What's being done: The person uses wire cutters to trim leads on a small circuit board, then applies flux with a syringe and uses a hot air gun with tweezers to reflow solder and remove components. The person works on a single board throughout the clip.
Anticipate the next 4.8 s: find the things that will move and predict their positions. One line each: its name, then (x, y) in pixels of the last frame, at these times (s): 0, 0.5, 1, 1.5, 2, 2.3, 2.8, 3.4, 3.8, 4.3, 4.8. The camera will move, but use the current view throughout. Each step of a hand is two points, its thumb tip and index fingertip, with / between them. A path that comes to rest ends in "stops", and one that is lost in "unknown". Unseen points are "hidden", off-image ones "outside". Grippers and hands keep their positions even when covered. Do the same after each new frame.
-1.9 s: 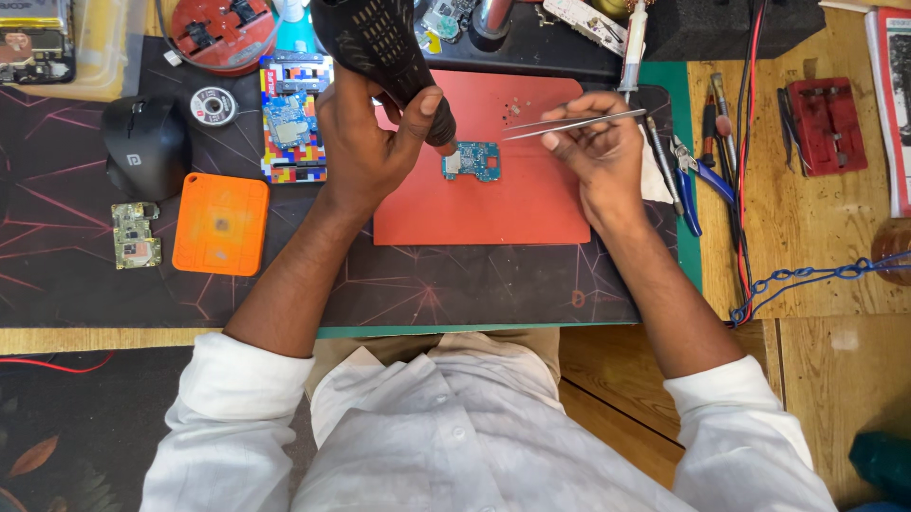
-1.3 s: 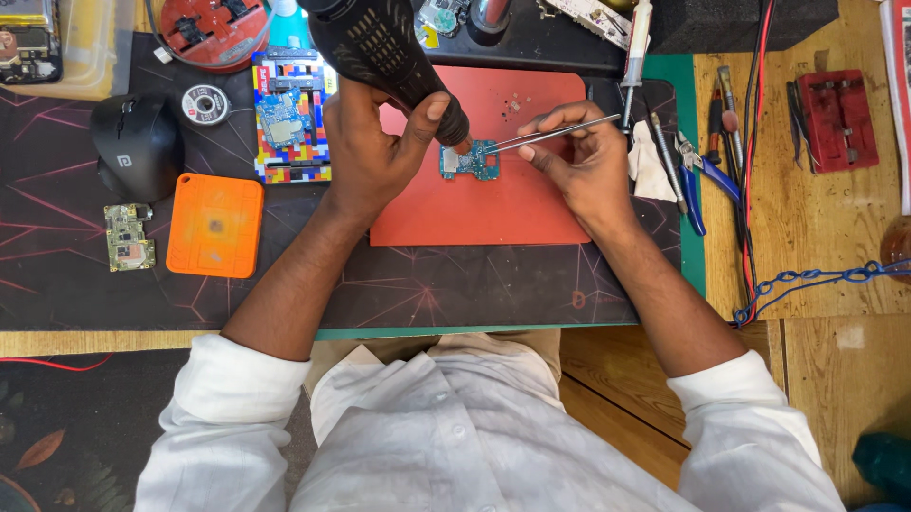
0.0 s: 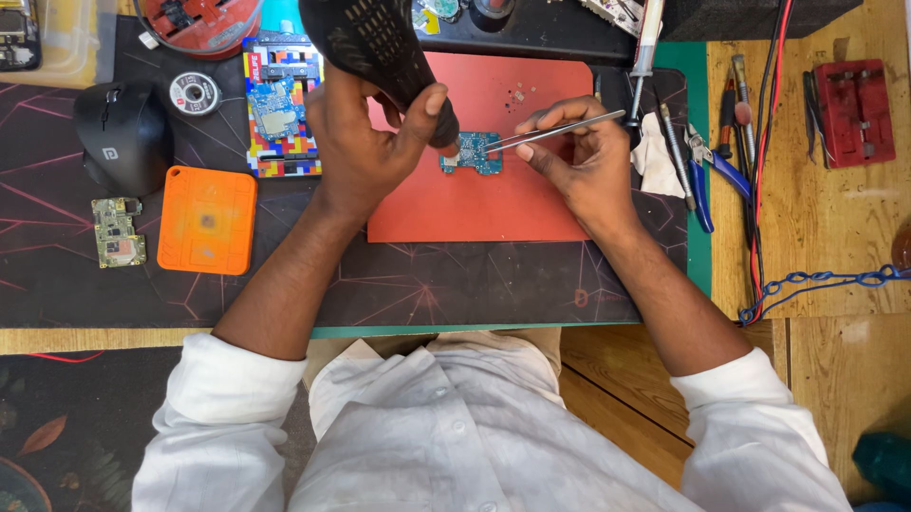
black hot air gun: (382, 57) (382, 64) (384, 68) (377, 61) (386, 65) (384, 59) (373, 60) (367, 65) (365, 68) (361, 74) (359, 73)
metal tweezers: (558, 131) (560, 131) (559, 134) (568, 129) (585, 119) (584, 119) (588, 120) (595, 124) (549, 182) (524, 228) (534, 212)
left hand: (442, 91)/(403, 66) (444, 99)/(408, 77) (446, 101)/(411, 81) (433, 91)/(392, 66) (442, 99)/(404, 70) (441, 93)/(403, 65) (433, 89)/(393, 62) (425, 92)/(379, 68) (418, 90)/(374, 64) (398, 88)/(354, 64) (395, 83)/(358, 58)
right hand: (522, 153)/(545, 124) (524, 151)/(550, 122) (526, 152)/(549, 125) (533, 146)/(558, 121) (546, 137)/(572, 109) (546, 139)/(570, 111) (549, 134)/(577, 110) (554, 135)/(587, 120) (524, 169)/(540, 163) (506, 218)/(506, 213) (512, 207)/(520, 197)

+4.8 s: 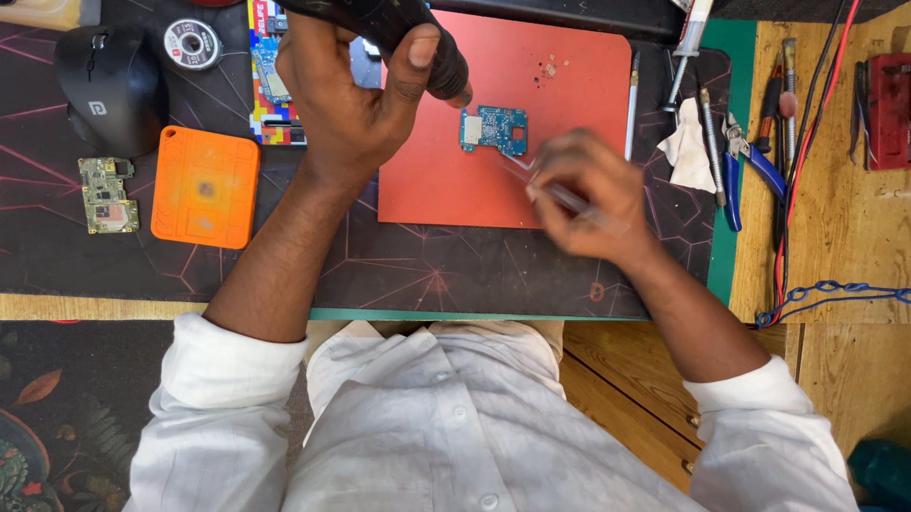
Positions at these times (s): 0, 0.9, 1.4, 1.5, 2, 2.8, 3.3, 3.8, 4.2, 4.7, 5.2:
black hot air gun: (387, 23) (439, 47) (444, 46) (444, 46) (445, 43) (451, 46) (434, 43) (436, 38) (434, 43) (442, 47) (447, 50)
metal tweezers: (561, 193) (586, 129) (586, 129) (586, 129) (588, 127) (596, 123) (708, 71) (770, 71) (650, 188) (637, 177) (639, 176)
flux syringe with red and white label: (693, 26) (693, 26) (693, 26) (693, 26) (693, 26) (693, 26) (693, 26) (743, 30) (582, 176) (567, 181) (570, 181)
left hand: (430, 38)/(387, 3) (491, 94)/(456, 50) (493, 94)/(460, 47) (493, 92)/(460, 49) (496, 93)/(462, 46) (502, 98)/(464, 57) (490, 80)/(454, 39) (483, 66)/(443, 33) (472, 65)/(433, 33) (480, 71)/(439, 24) (484, 74)/(444, 26)
right hand: (536, 186)/(548, 177) (555, 149)/(575, 125) (555, 147)/(573, 125) (555, 147)/(573, 125) (557, 145)/(577, 123) (561, 140)/(588, 114) (665, 63)/(716, 22) (728, 78)/(773, 46) (611, 197)/(640, 171) (599, 205)/(620, 177) (603, 204)/(623, 176)

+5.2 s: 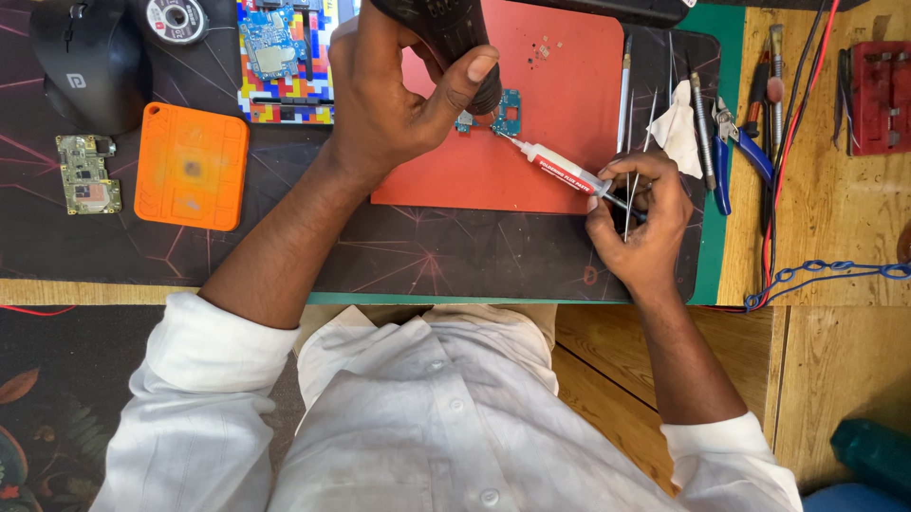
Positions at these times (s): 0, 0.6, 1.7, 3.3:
metal tweezers: (636, 168) (744, 94) (600, 115) (578, 130)
flux syringe with red and white label: (568, 172) (689, 56) (651, 39) (651, 39)
right hand: (600, 196)/(621, 167) (682, 106)/(725, 93) (589, 116)/(597, 101) (550, 140)/(572, 117)

